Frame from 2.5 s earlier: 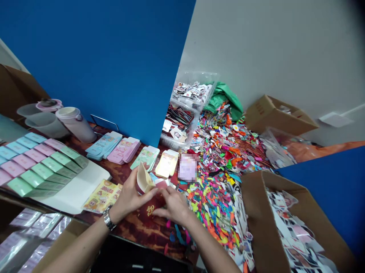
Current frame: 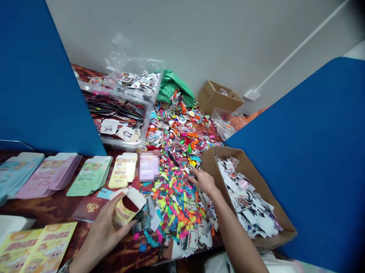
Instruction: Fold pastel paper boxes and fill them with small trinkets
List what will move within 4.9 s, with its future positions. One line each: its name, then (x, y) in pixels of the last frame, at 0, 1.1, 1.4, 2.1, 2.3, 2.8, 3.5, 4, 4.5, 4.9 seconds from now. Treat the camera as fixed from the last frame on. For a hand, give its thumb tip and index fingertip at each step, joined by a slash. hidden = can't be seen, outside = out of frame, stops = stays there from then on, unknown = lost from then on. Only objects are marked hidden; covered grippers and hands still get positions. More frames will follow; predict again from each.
yellow paper box: (125, 212) (126, 215) (131, 214) (136, 217) (139, 217) (150, 210) (148, 212) (148, 211) (148, 212) (139, 200)
dark red card: (131, 205) (132, 206) (135, 206) (140, 210) (144, 209) hidden hidden hidden hidden hidden
small white trinket: hidden (174, 176) (183, 186) (173, 206) (172, 206) hidden hidden hidden hidden hidden
small black trinket: hidden hidden hidden hidden hidden hidden hidden hidden (182, 160) (169, 166)
left hand: (132, 216)/(124, 193) (133, 219)/(125, 195) (136, 221)/(128, 197) (140, 224)/(134, 199) (142, 223)/(137, 198) (145, 218)/(149, 196) (146, 220)/(145, 197) (147, 220)/(146, 196) (147, 221)/(147, 197) (140, 208)/(135, 187)
right hand: (190, 177)/(190, 172) (177, 174)/(173, 176) (185, 182)/(184, 184) (176, 208)/(176, 204) (177, 204)/(179, 209) (159, 209)/(153, 208) (176, 162)/(177, 161) (182, 153)/(180, 153) (186, 164)/(184, 162) (174, 170)/(172, 167)

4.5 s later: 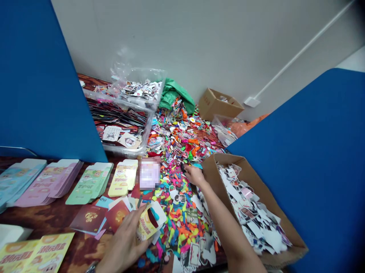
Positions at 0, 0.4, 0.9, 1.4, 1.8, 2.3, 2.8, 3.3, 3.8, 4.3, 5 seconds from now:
yellow paper box: (148, 223) (140, 208) (132, 212) (132, 215) (132, 221) (132, 219) (116, 230) (57, 248) (54, 270) stops
yellow paper box: (123, 177) (123, 177) (123, 177) (123, 177) (123, 177) (123, 177) (123, 177) (121, 180) (111, 188) (112, 199) (116, 211)
small black trinket: (183, 168) (170, 174) (133, 204) (131, 211) hidden hidden hidden hidden hidden hidden hidden
left hand: (147, 233)/(147, 206) (139, 218)/(135, 195) (132, 222)/(128, 197) (133, 224)/(126, 197) (135, 228)/(130, 205) (132, 227)/(120, 199) (112, 244)/(107, 211) (61, 266)/(64, 237) (120, 202)/(90, 182) (117, 208)/(104, 186) (120, 218)/(106, 191)
right hand: (187, 172)/(185, 170) (175, 178)/(173, 175) (136, 210)/(133, 205) (139, 210)/(134, 204) (141, 213)/(134, 201) (138, 214)/(129, 213) (124, 228)/(117, 210) (121, 186)/(121, 164) (117, 179)/(113, 170) (121, 204)/(116, 196) (123, 207)/(114, 207)

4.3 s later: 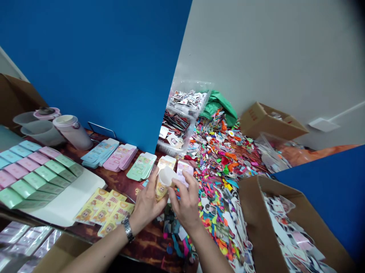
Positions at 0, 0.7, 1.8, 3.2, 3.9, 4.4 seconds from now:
yellow paper box: (164, 183) (165, 193) (164, 203) (168, 205) (174, 210) (183, 206)
dark photo card: (172, 221) hidden hidden (172, 200) (179, 205) hidden
left hand: (165, 191)/(159, 170) (164, 201)/(162, 175) (172, 210)/(167, 180) (169, 212)/(166, 191) (175, 218)/(172, 197) (177, 213)/(182, 193)
right hand: (173, 188)/(172, 180) (173, 191)/(167, 189) (175, 197)/(172, 188) (203, 200)/(198, 193) (213, 194)/(212, 191) (204, 203)/(201, 206)

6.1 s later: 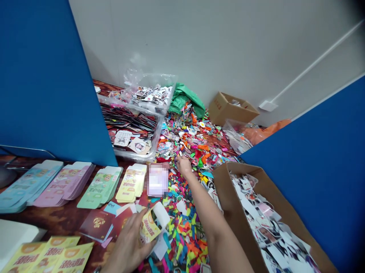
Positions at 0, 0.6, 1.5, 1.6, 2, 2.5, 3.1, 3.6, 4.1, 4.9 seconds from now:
yellow paper box: (152, 225) (156, 227) (141, 210) (139, 212) (136, 216) (137, 225) (136, 227) (121, 244) (83, 251) (82, 265)
yellow paper box: (132, 183) (132, 183) (132, 183) (132, 183) (132, 183) (132, 183) (132, 183) (132, 183) (128, 187) (118, 206)
small purple trinket: hidden (178, 163) (140, 205) (137, 208) (133, 210) (132, 223) hidden hidden hidden hidden
left hand: (148, 237)/(147, 209) (153, 242)/(151, 212) (135, 223)/(132, 200) (132, 226)/(131, 202) (134, 230)/(130, 203) (135, 241)/(133, 214) (131, 242)/(121, 210) (110, 267)/(112, 227) outside/(82, 242) (123, 215)/(111, 192)
right hand: (174, 161)/(176, 158) (177, 165)/(177, 161) (144, 208)/(142, 211) (140, 211)/(135, 213) (132, 227)/(131, 219) (142, 222)/(136, 208) (139, 231)/(128, 229) (123, 245)/(116, 227) (129, 195)/(129, 171) (128, 213)/(123, 204)

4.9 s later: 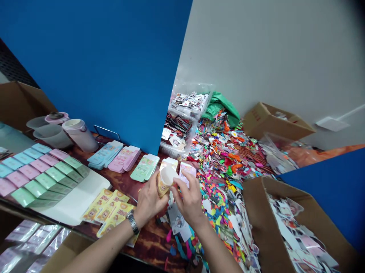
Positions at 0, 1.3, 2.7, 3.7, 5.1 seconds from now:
yellow paper box: (165, 180) (175, 190) (171, 205) (173, 204) (172, 196)
gray photo card: (177, 219) (177, 219) (177, 198) hidden hidden
left hand: (165, 190)/(160, 170) (174, 211)/(158, 175) (172, 213)/(171, 191) (173, 213)/(171, 191) (174, 205)/(169, 185)
right hand: (175, 187)/(172, 178) (184, 184)/(181, 179) (182, 208)/(175, 201) (207, 167)/(210, 163) (194, 184)/(194, 180)

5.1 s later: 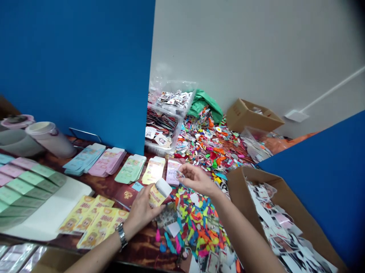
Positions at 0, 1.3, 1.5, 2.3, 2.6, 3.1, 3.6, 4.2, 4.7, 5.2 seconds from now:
yellow paper box: (158, 194) (151, 204) (153, 204) (150, 208) (149, 206) (149, 205) (142, 211) (111, 217) (105, 222) (105, 222)
yellow paper box: (154, 171) (154, 171) (154, 171) (154, 171) (154, 171) (154, 171) (154, 171) (154, 171) (150, 173) (150, 185)
left hand: (161, 202)/(155, 184) (155, 211)/(151, 185) (154, 212)/(154, 187) (155, 212)/(155, 192) (154, 212)/(150, 186) (151, 212)/(149, 183) (146, 217)/(143, 186) (120, 228)/(131, 209) (143, 200)/(139, 179) (157, 191)/(146, 170)
right hand: (177, 180)/(177, 176) (163, 201)/(159, 194) (162, 199)/(158, 193) (164, 200)/(161, 189) (162, 201)/(156, 195) (160, 203)/(152, 199) (155, 215)/(149, 200) (154, 181)/(149, 173) (155, 166)/(154, 157) (153, 183)/(150, 175)

